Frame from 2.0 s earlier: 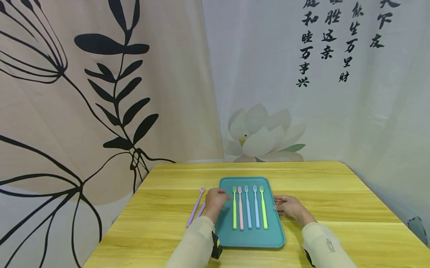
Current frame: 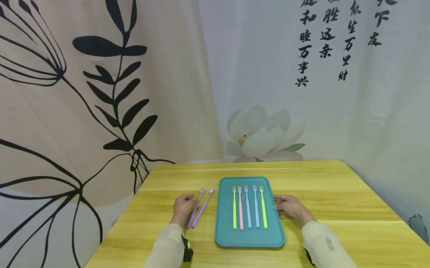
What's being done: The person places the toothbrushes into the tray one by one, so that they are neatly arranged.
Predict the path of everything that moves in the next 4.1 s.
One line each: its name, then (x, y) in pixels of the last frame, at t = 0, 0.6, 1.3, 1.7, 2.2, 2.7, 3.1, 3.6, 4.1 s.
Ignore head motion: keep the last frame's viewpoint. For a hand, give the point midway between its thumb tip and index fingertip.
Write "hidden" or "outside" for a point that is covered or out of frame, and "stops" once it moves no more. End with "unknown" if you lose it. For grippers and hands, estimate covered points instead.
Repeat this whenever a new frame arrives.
purple toothbrush: (196, 208) (196, 208) (195, 208) (195, 208) (196, 208) (194, 204) (191, 199) (196, 193) (203, 192)
left hand: (193, 199) (193, 202) (193, 204) (193, 204) (194, 205) (191, 202) (188, 196) (193, 190) (201, 188)

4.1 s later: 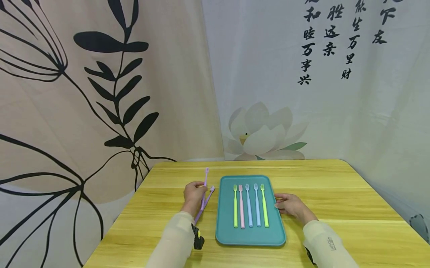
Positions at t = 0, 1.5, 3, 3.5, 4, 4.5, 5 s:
purple toothbrush: (204, 190) (219, 193) (229, 203) (230, 205) stops
left hand: (202, 186) (217, 190) (226, 200) (226, 203) (225, 206) (223, 205) (220, 195)

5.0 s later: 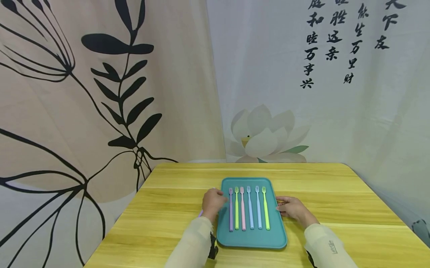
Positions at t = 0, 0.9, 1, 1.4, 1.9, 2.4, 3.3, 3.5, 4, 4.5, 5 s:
purple toothbrush: (203, 211) (203, 211) (203, 211) (203, 211) (203, 211) (205, 207) (206, 206) (206, 206) (206, 201) (209, 200) (214, 199)
left hand: (221, 197) (211, 190) (210, 190) (202, 195) (202, 201) (203, 204) (204, 206) (203, 205) (202, 201) (205, 199) (210, 198)

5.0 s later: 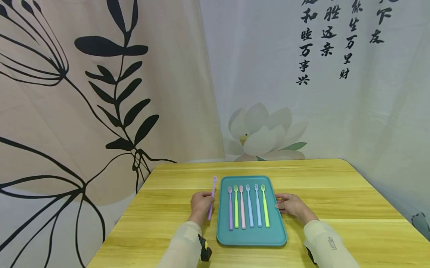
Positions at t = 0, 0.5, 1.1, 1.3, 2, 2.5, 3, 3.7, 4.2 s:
purple toothbrush: (212, 199) (218, 199) (222, 201) (223, 201) (224, 201) (224, 202) (225, 205) stops
left hand: (209, 198) (215, 198) (219, 199) (219, 200) (220, 200) (221, 199) (222, 203) stops

